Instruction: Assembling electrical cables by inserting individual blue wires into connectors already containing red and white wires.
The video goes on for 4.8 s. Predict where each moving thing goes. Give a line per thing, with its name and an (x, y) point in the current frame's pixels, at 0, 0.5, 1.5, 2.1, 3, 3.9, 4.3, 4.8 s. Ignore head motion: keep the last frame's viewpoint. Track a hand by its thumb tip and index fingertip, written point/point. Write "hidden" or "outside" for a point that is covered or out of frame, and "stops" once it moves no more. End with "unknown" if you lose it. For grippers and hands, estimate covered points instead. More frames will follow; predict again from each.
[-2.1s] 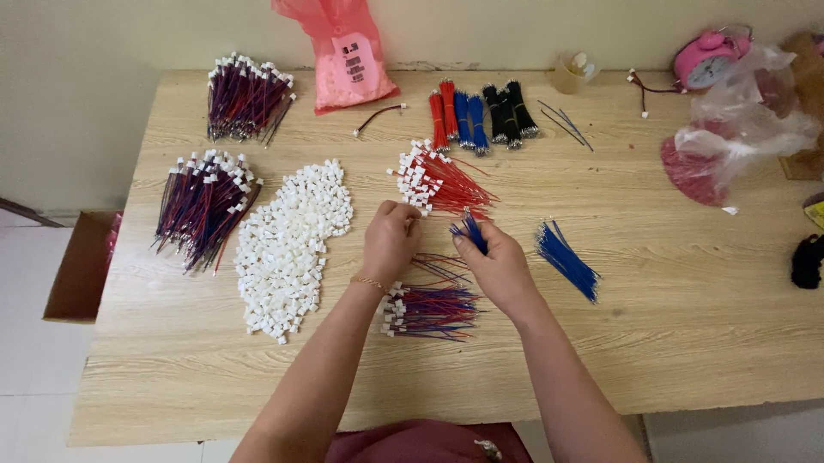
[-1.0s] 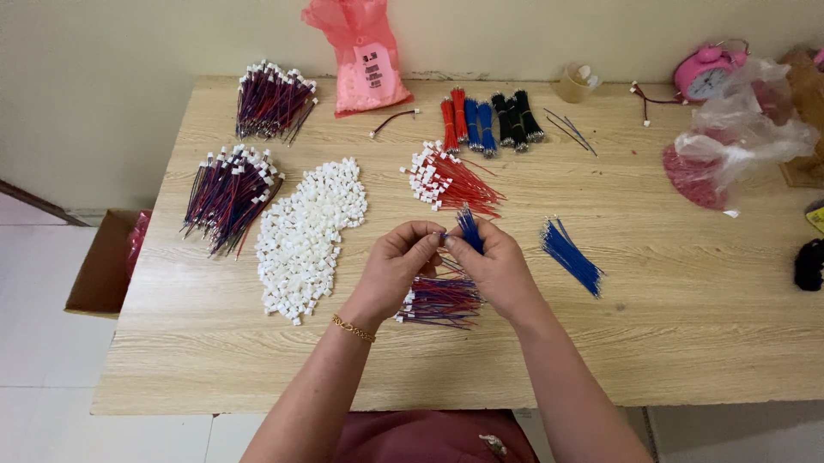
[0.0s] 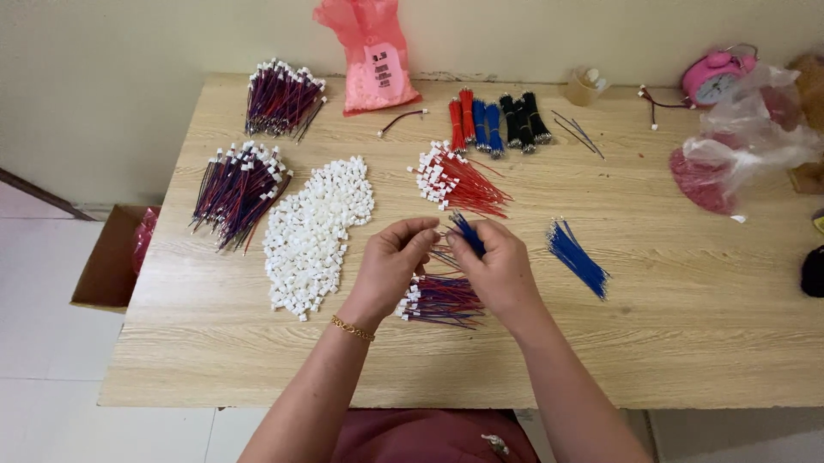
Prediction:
bunch of blue wires: (469, 235) (463, 237) (460, 237) (497, 193) (465, 215) (471, 225) stops
left hand: (431, 234)/(436, 226) (425, 234)/(433, 228) (437, 237)/(442, 233) (440, 223)/(435, 216) (449, 222)/(449, 213) (442, 228)/(444, 224) (435, 226)/(444, 217) (439, 226)/(444, 216)
right hand: (449, 237)/(454, 233) (448, 241)/(452, 236) (450, 238)/(455, 238) (492, 194)/(489, 202) (456, 221)/(455, 219) (450, 231)/(456, 232) (454, 237)/(458, 233) (450, 236)/(466, 234)

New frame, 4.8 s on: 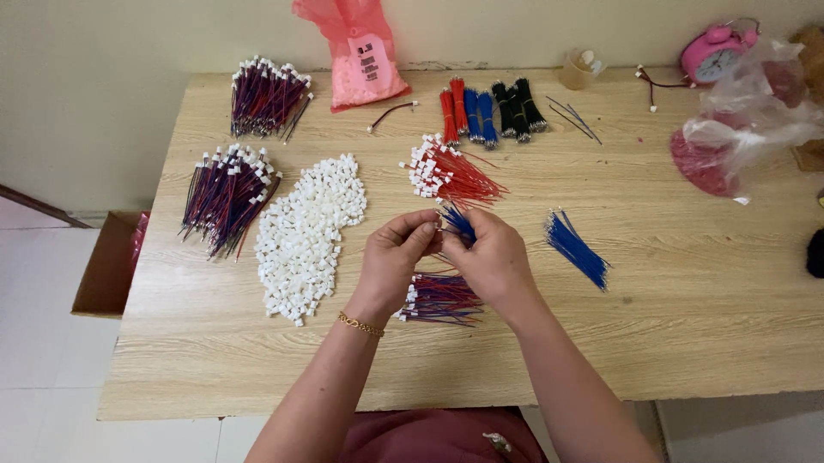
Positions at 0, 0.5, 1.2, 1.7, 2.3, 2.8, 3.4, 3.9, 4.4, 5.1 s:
bunch of blue wires: (458, 225) (456, 225) (486, 199) (477, 207) (482, 216) (471, 225) (461, 224) (460, 223) (456, 219) (497, 199)
red wire with white connector: hidden hidden (448, 204) (441, 213) (443, 218) (446, 230) (432, 230) (437, 231) (438, 238) hidden
left hand: (430, 225)/(434, 214) (432, 229)/(438, 220) (442, 201)/(437, 195) (432, 216)/(429, 211) (437, 223)/(439, 210) (443, 230)/(442, 224) (422, 225)/(433, 216) (428, 227)/(435, 218) (427, 229)/(434, 221) (454, 189)/(453, 177)
right hand: (440, 236)/(457, 233) (439, 234)/(447, 234) (476, 203)/(478, 208) (462, 210)/(464, 208) (464, 223)/(467, 219) (453, 234)/(455, 229) (445, 234)/(450, 229) (447, 229)/(457, 229) (447, 230)/(451, 233) (491, 201)/(489, 209)

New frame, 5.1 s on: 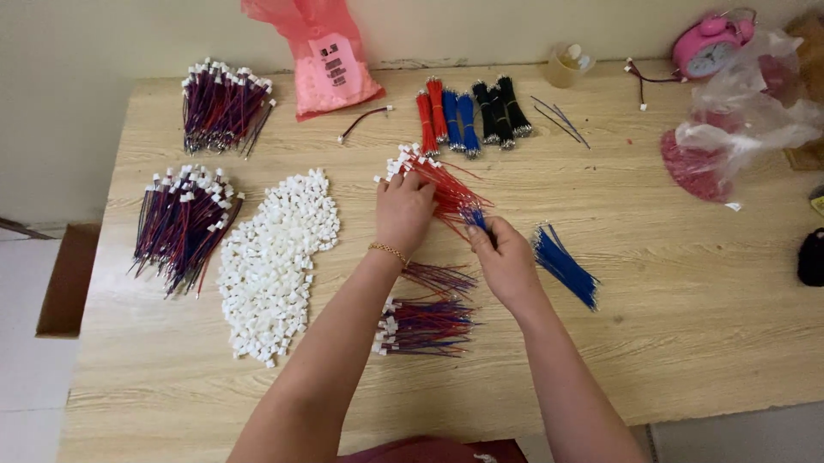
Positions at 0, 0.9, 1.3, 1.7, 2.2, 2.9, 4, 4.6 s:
bunch of blue wires: (479, 224) (450, 261) (440, 264) (437, 273) (435, 269) (437, 263) (432, 267) (427, 271)
red wire with white connector: (443, 195) (424, 260) (413, 264) (411, 269) stops
left hand: (434, 205)/(432, 192) (420, 262)/(423, 254) (402, 260)/(412, 255) (398, 260)/(413, 256) (401, 261)/(414, 255) (403, 257)/(414, 251) (404, 261)/(410, 258) (403, 263)/(409, 265)
right hand: (473, 227)/(471, 234) (426, 274)/(430, 257) (430, 271)/(437, 257) (420, 281)/(423, 272) (421, 280)/(431, 272) (420, 275)/(429, 276) (423, 275)/(430, 279) (418, 281)/(425, 277)

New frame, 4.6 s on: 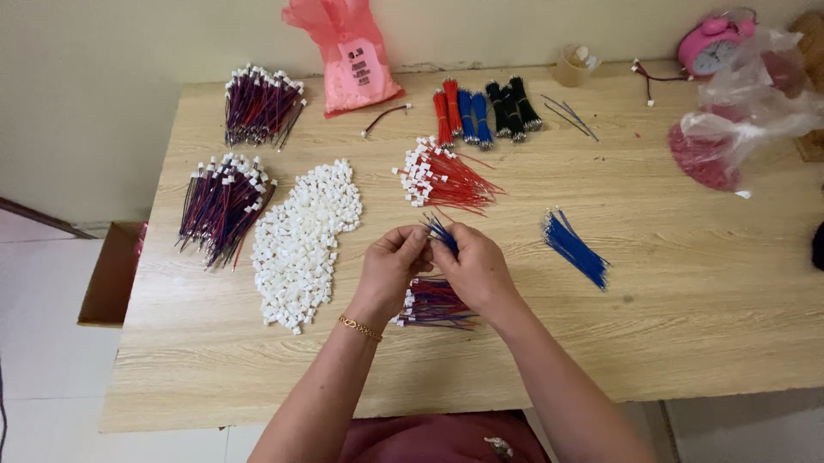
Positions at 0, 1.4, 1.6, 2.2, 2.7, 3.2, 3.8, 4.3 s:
bunch of blue wires: (443, 235) (496, 193) (492, 192) (485, 212) (467, 231) (468, 229) (477, 220) (486, 208)
red wire with white connector: hidden (461, 179) (458, 175) (458, 214) (435, 227) (439, 229) (437, 240) hidden
left hand: (421, 231)/(426, 234) (452, 178)/(441, 172) (454, 174)/(447, 170) (450, 206)/(451, 199) (424, 223)/(432, 213) (427, 226)/(436, 215) (419, 230)/(422, 223) (424, 205)/(422, 193)
right hand: (434, 242)/(441, 242) (490, 194)/(487, 201) (483, 198)/(482, 197) (469, 213)/(470, 206) (447, 237)/(452, 233) (450, 238)/(456, 234) (467, 220)/(464, 228) (474, 208)/(477, 211)

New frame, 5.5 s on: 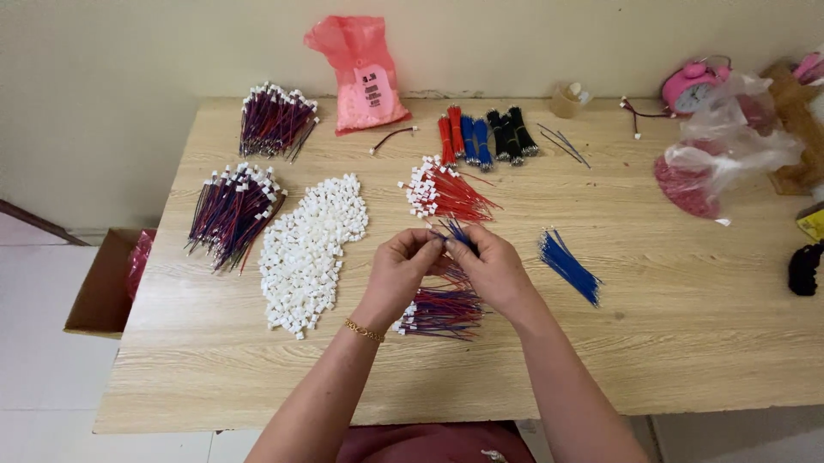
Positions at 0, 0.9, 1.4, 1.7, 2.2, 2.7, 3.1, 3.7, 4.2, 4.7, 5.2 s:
bunch of blue wires: (458, 235) (458, 239) (450, 241) (468, 224) (477, 212) (465, 225) (454, 237) stops
red wire with white connector: hidden hidden hidden hidden (443, 222) (433, 227) (430, 232) (440, 243) stops
left hand: (439, 243)/(441, 240) (427, 240)/(433, 232) (432, 244)/(436, 237) (428, 246)/(430, 240) (424, 217)/(429, 210) (418, 226)/(421, 221) (424, 231)/(429, 222) (433, 245)/(438, 242) (427, 246)/(430, 235) stops
right hand: (447, 244)/(447, 241) (446, 245)/(451, 242) (440, 245)/(449, 247) (456, 232)/(455, 248) (474, 217)/(473, 223) (457, 229)/(456, 233) (447, 243)/(447, 240) (447, 249)/(449, 243) stops

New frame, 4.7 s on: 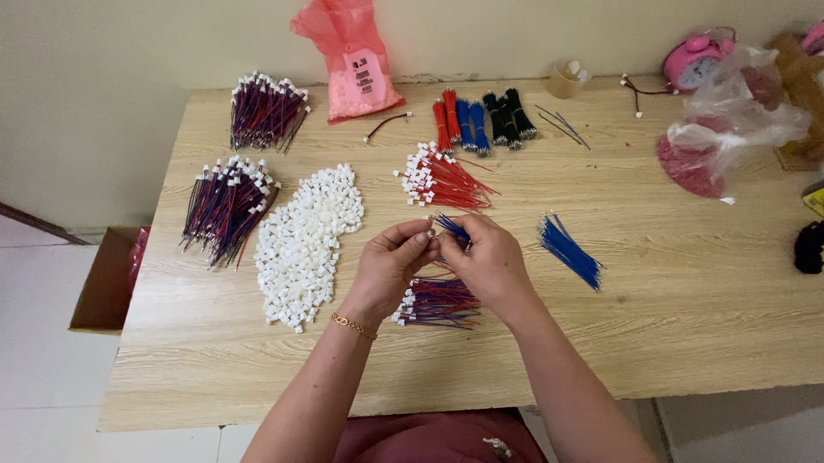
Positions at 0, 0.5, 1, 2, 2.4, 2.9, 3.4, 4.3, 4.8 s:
bunch of blue wires: (453, 229) (454, 224) (452, 226) (467, 215) (456, 226) (465, 224) (460, 227) stops
red wire with white connector: hidden hidden hidden (442, 215) (437, 226) (435, 231) (436, 230) (431, 236) (432, 236)
left hand: (424, 237)/(428, 225) (424, 235)/(428, 222) (427, 236)/(429, 225) (430, 218)/(429, 215) (435, 228)/(437, 221) (427, 231)/(433, 222) (429, 232)/(430, 223) (421, 236)/(425, 221) (424, 238)/(426, 221)
right hand: (442, 235)/(449, 231) (442, 233)/(449, 231) (442, 235)/(450, 234) (465, 219)/(462, 222) (448, 231)/(450, 225) (449, 231)/(450, 225) (443, 229)/(442, 226) (440, 234)/(448, 231) (441, 237)/(449, 232)

